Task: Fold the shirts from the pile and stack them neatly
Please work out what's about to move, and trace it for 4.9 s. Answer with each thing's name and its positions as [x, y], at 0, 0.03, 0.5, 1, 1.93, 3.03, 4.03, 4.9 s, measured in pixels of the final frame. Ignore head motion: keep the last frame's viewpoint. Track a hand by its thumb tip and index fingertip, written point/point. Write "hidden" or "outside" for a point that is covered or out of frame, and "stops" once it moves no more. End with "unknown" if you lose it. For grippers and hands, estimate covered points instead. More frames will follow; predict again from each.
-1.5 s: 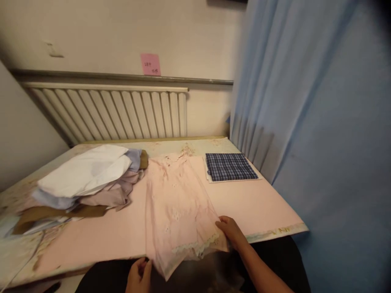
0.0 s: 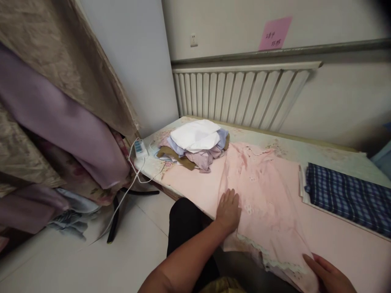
pale pink shirt with lace trim: [263, 203] [263, 203] [263, 203] [260, 204] [256, 205] [254, 201] [255, 202] [261, 217]
left hand: [239, 208]/[237, 195] [240, 207]/[237, 194] [242, 203]/[237, 190] [237, 215]/[235, 200] [228, 229]/[227, 224] stops
right hand: [302, 254]/[299, 253] [301, 254]/[299, 253] [302, 251]/[301, 253] [302, 252]/[296, 251] [304, 252]/[296, 253] [304, 251]/[298, 255] [304, 252]/[298, 253] outside/[320, 278]

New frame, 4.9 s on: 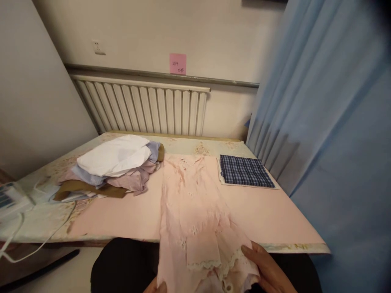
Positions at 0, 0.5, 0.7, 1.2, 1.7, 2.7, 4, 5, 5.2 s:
pale pink shirt with lace trim: [195, 218] [194, 214] [191, 198] [192, 194] stops
right hand: [242, 245]/[233, 243] [231, 215]/[224, 216] [219, 190]/[213, 194] [196, 200]/[192, 192] [196, 201]/[193, 191] [205, 203]/[202, 194] stops

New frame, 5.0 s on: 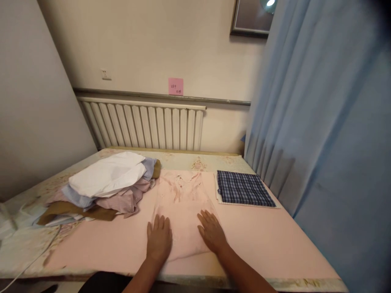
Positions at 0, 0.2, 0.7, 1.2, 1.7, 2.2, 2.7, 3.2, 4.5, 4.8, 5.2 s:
left hand: [169, 228]/[170, 218] [187, 228]/[189, 216] [191, 228]/[192, 215] [182, 229]/[182, 217] [182, 229]/[182, 217] unknown
right hand: [200, 225]/[198, 215] [200, 225]/[198, 215] [200, 225]/[198, 215] [201, 225]/[198, 215] [201, 225]/[198, 215] [201, 225]/[198, 215] [201, 225]/[198, 215] [201, 225]/[198, 215] [196, 239]/[192, 225] [204, 252]/[200, 231] [218, 245]/[206, 233]

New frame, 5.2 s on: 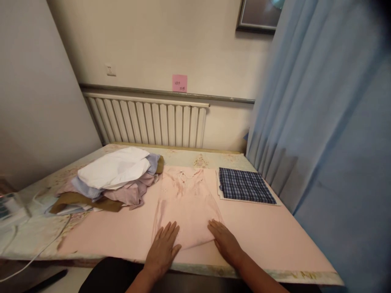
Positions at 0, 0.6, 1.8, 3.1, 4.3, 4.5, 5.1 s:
pale pink shirt with lace trim: [188, 211] [188, 214] [189, 218] stops
left hand: [177, 244]/[180, 227] [152, 253]/[171, 239] [180, 220]/[180, 208] [195, 224]/[196, 212] [195, 224]/[196, 212] unknown
right hand: [219, 238]/[208, 226] [223, 244]/[210, 233] [206, 224]/[204, 210] [212, 220]/[210, 211] [202, 226]/[203, 215] [206, 225]/[206, 214] [208, 223]/[209, 213]

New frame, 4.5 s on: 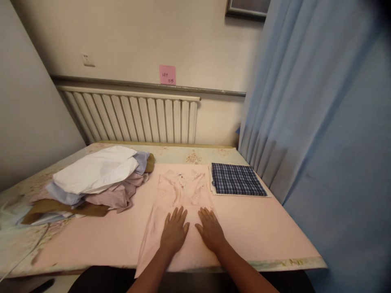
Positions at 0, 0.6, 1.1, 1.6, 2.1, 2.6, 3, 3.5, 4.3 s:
right hand: [197, 224]/[198, 212] [200, 221]/[201, 211] [202, 220]/[203, 211] [204, 220]/[205, 210] [204, 219]/[206, 210] [204, 219]/[206, 210] [201, 239]/[199, 221] [212, 270]/[206, 241] [221, 256]/[214, 243]

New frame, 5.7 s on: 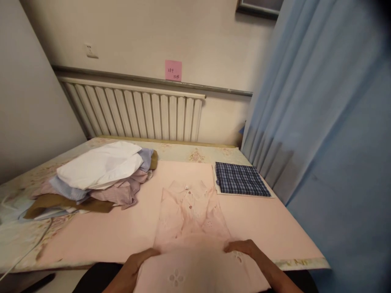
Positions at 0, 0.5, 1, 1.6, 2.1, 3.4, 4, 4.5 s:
pale pink shirt with lace trim: [192, 243] [189, 203] [190, 203] [188, 217] [192, 222] [192, 222] [192, 224] [183, 229]
left hand: [153, 261]/[160, 257] [164, 194]/[164, 201] unknown
right hand: [233, 255]/[226, 252] [214, 191]/[213, 195] [218, 202]/[217, 206] [225, 216]/[224, 220] [214, 209]/[211, 199] [217, 221]/[217, 211] [224, 243]/[220, 245] [210, 216]/[214, 215]

